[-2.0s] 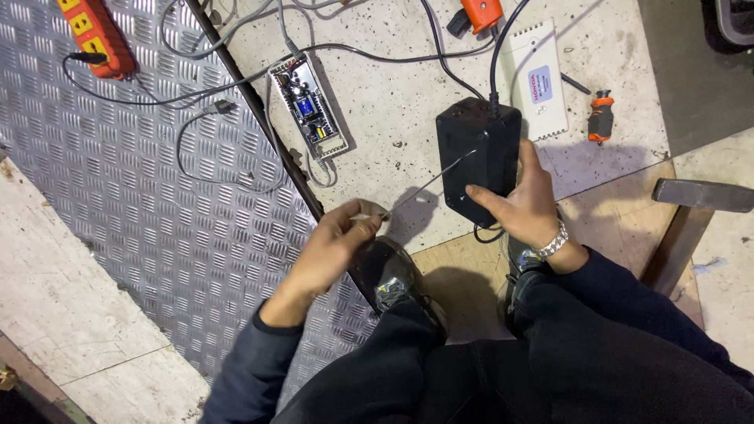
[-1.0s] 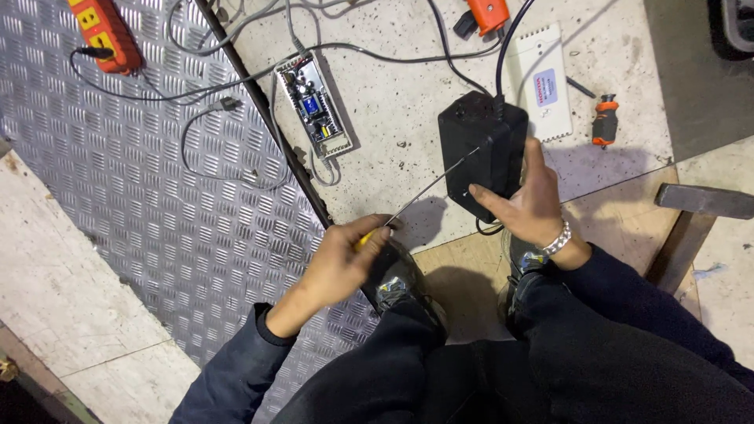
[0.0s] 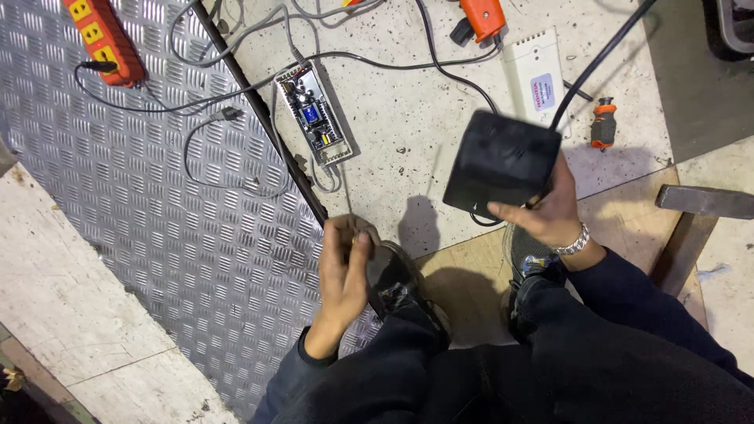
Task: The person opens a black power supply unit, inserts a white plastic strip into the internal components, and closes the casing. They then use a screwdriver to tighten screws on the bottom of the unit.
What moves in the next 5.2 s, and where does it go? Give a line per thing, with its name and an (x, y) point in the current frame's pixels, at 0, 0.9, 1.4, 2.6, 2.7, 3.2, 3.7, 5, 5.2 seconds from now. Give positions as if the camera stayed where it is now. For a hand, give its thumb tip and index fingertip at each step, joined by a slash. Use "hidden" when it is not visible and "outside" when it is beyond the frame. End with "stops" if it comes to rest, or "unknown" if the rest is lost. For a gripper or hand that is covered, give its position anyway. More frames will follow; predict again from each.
black power supply unit: (503, 163) (484, 230) (470, 213) (482, 166) (482, 164) (480, 162) (480, 177) (478, 174) (475, 167)
yellow-handled screwdriver: (350, 216) (438, 229) (408, 212) (398, 228) (397, 225) (394, 225) (405, 228) (395, 229) (401, 228)
left hand: (364, 240)/(367, 224) (460, 272)/(450, 203) (451, 256)/(433, 190) (386, 250)/(388, 242) (384, 249)/(387, 240) (374, 241)/(394, 240) (382, 245)/(403, 242) (370, 261)/(386, 233) (381, 262)/(395, 224)
right hand: (490, 208)/(523, 149) (473, 258)/(477, 190) (469, 252)/(468, 163) (473, 195)/(507, 144) (468, 192)/(507, 144) (469, 194)/(509, 146) (464, 201)/(505, 161) (466, 199)/(501, 157) (465, 192)/(500, 153)

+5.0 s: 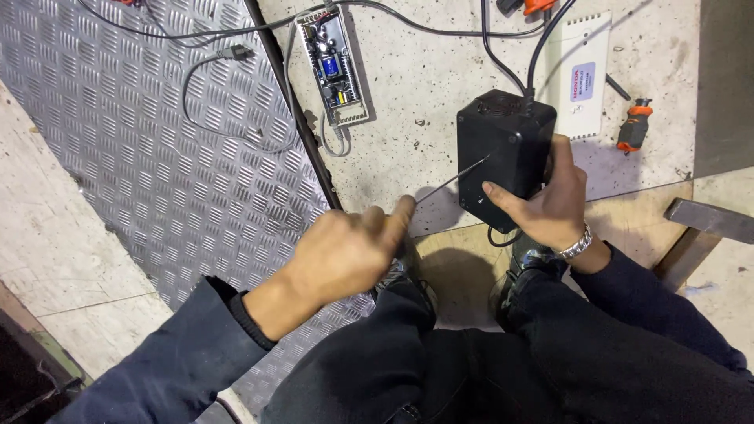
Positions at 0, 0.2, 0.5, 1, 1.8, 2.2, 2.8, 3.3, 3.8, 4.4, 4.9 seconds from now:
black power supply unit: (504, 158) (502, 150) (529, 136) (527, 135) (516, 133) (527, 128) stops
yellow-handled screwdriver: (415, 204) (422, 203) (407, 228) (413, 230) (424, 218) (420, 218) (422, 208) (423, 203) (426, 195) (421, 204) (420, 204)
left hand: (385, 234)/(405, 207) (396, 236)/(416, 199) (389, 254)/(395, 235) (397, 251)/(404, 237) (401, 243)/(423, 207) (417, 241)/(408, 223) (417, 223)/(406, 222) (419, 223)/(422, 218) (419, 217)/(411, 187) (418, 219)/(404, 219) (412, 223)/(409, 217)
right hand: (487, 182)/(532, 143) (488, 175)/(531, 138) (516, 155)/(557, 121) (511, 156)/(554, 124) (500, 162)/(551, 128) (504, 147)/(553, 121) (501, 149)/(550, 123) (504, 147)/(550, 122) (506, 149)/(551, 121) (502, 145)/(551, 120) (501, 145)/(549, 119)

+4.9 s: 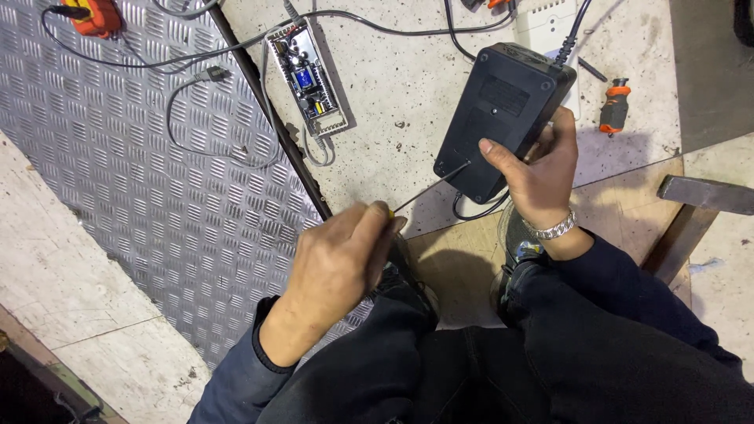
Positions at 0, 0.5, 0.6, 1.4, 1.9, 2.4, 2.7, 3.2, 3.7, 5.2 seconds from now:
black power supply unit: (503, 120) (503, 118) (501, 118) (497, 123) (507, 112) (505, 111) (506, 114) (508, 112) (501, 121) (477, 102)
yellow-handled screwdriver: (399, 208) (396, 222) (394, 221) (403, 213) (398, 213) (396, 211) (407, 206) (404, 212) (400, 212) (419, 66)
left hand: (393, 228)/(389, 222) (379, 224)/(384, 256) (386, 226)/(390, 255) (406, 245)/(401, 204) (388, 239)/(389, 223) (385, 224)/(396, 224) (393, 235)/(399, 212) (374, 241)/(391, 210) (377, 235)/(389, 212) (420, 31)/(380, 10)
right hand: (483, 140)/(529, 109) (478, 145)/(532, 109) (474, 148)/(529, 109) (475, 148)/(528, 113) (474, 141)/(535, 104) (474, 139)/(538, 98) (476, 140)/(536, 102) (483, 140)/(540, 100) (474, 150)/(532, 106) (490, 89)/(496, 83)

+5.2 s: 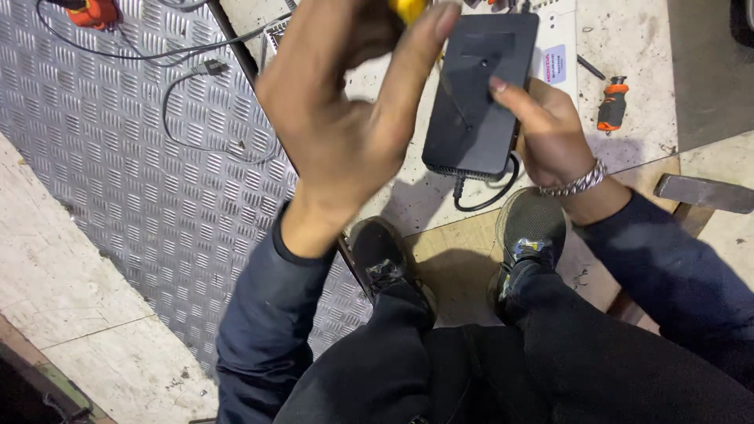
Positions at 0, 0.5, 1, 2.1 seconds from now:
black power supply unit: (481, 97) (464, 95) (466, 73) (549, 58)
yellow-handled screwdriver: (434, 49) hidden hidden (390, 162)
right hand: (494, 83)/(499, 78) (478, 54)/(476, 66) (488, 44)/(474, 48) (555, 95)/(570, 22)

